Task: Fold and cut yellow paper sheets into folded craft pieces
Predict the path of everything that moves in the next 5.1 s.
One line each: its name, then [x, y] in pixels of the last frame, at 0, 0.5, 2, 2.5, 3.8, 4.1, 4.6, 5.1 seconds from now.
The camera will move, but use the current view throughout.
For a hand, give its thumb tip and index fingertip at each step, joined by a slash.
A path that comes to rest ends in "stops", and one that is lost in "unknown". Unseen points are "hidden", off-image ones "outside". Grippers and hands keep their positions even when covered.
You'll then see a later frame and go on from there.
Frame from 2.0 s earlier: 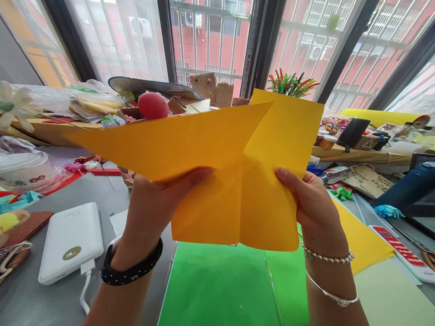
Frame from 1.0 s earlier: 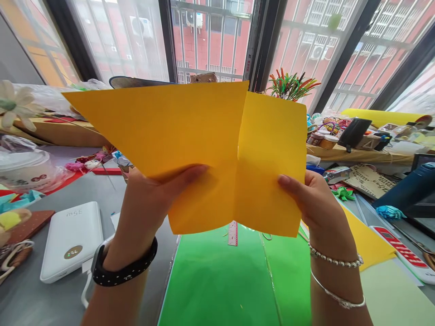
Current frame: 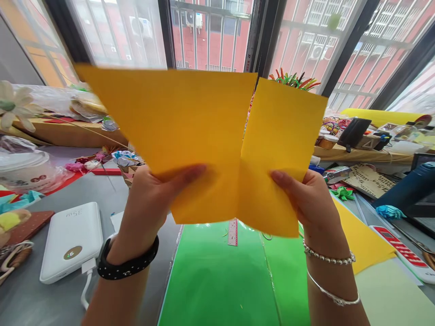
partly torn yellow paper sheet: [236, 159] [240, 165] [236, 156] [234, 164] [238, 191] [237, 191] [235, 189] [234, 184]
left hand: [206, 168]/[200, 156] [207, 170]/[199, 158] [206, 170]/[195, 158] [210, 165]/[212, 165] [229, 186]/[232, 185] [227, 187]/[230, 188] [227, 187]/[228, 187] [223, 184]/[223, 184]
right hand: [273, 175]/[273, 171] [274, 172]/[271, 167] [272, 172]/[268, 170] [271, 175]/[262, 161] [243, 187]/[236, 185] [244, 188]/[237, 186] [246, 187]/[239, 184] [272, 173]/[265, 170]

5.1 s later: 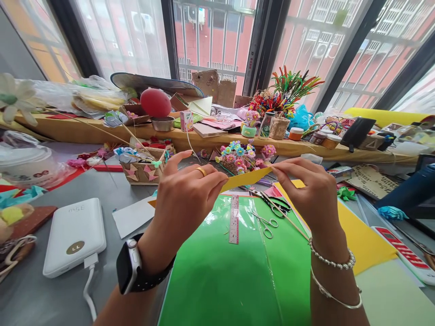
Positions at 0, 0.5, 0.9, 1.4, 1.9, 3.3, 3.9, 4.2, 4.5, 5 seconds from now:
partly torn yellow paper sheet: [238, 181] [240, 185] [242, 190] [240, 183] [239, 191] [234, 152] [227, 150] [214, 154] [221, 160] [224, 162]
left hand: [227, 181]/[227, 181] [227, 183]/[227, 185] [234, 186]/[233, 188] [227, 184]/[225, 186] [235, 188]/[233, 191] [228, 173]/[232, 172] [231, 175]/[235, 170] [236, 174]/[230, 160] [235, 176]/[225, 162] [226, 174]/[215, 151]
right hand: [276, 171]/[269, 168] [264, 179]/[259, 170] [255, 184]/[249, 183] [277, 170]/[272, 168] [247, 188]/[242, 186] [270, 165]/[267, 161] [227, 190]/[245, 150] [221, 195]/[223, 157] [224, 201]/[225, 158] [235, 189]/[233, 158]

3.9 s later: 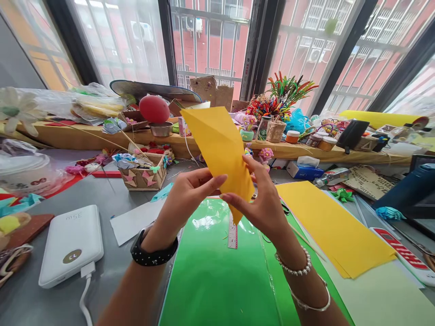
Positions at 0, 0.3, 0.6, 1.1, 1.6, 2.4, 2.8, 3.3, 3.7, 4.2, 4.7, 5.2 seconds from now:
partly torn yellow paper sheet: [223, 156] [210, 160] [217, 166] [220, 168] [230, 164] [233, 163] [236, 161] [237, 159] [238, 160] [237, 160] [236, 161] [235, 164]
left hand: [227, 180]/[231, 176] [231, 179]/[226, 166] [230, 182]/[221, 168] [222, 180]/[211, 157] [201, 172]/[208, 163] [201, 167]/[200, 160] [210, 170]/[204, 160] [208, 169]/[202, 161] [207, 168]/[200, 161] stops
right hand: [223, 196]/[241, 155] [217, 201]/[219, 163] [220, 207]/[221, 164] [231, 194]/[228, 164] [261, 174]/[262, 165] [268, 175]/[268, 168] [276, 172]/[275, 168] [280, 169]/[277, 166] [277, 168]/[274, 168] [277, 168]/[273, 167] stops

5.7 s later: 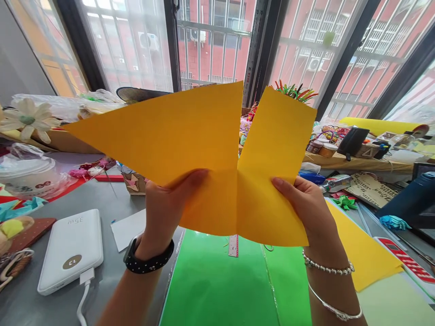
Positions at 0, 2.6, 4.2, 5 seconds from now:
partly torn yellow paper sheet: [235, 169] [241, 174] [238, 167] [240, 188]

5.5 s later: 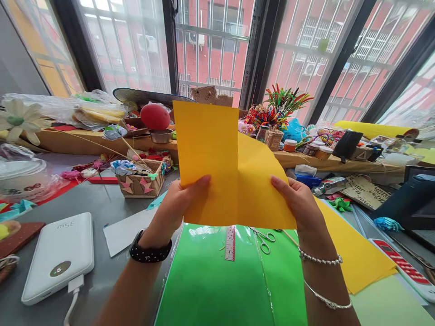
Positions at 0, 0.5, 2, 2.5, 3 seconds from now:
partly torn yellow paper sheet: [235, 173] [239, 163] [238, 186] [231, 170] [231, 170]

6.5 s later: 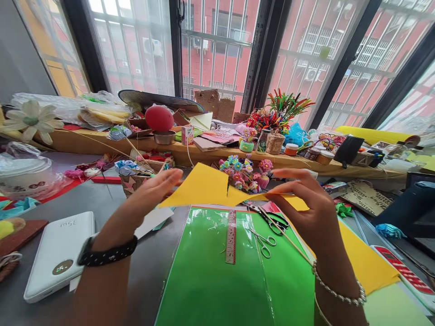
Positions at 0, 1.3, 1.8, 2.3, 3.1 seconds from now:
partly torn yellow paper sheet: [221, 191] [247, 238] [247, 239] [247, 233] [249, 231]
left hand: [185, 170]/[186, 175] [238, 220]/[242, 221] [237, 222]/[240, 224] [240, 222]/[244, 227] [241, 220]/[250, 224]
right hand: [269, 196]/[270, 198] [253, 217]/[247, 217] [252, 222]/[248, 222] [256, 221]/[249, 219] [259, 221]/[254, 220]

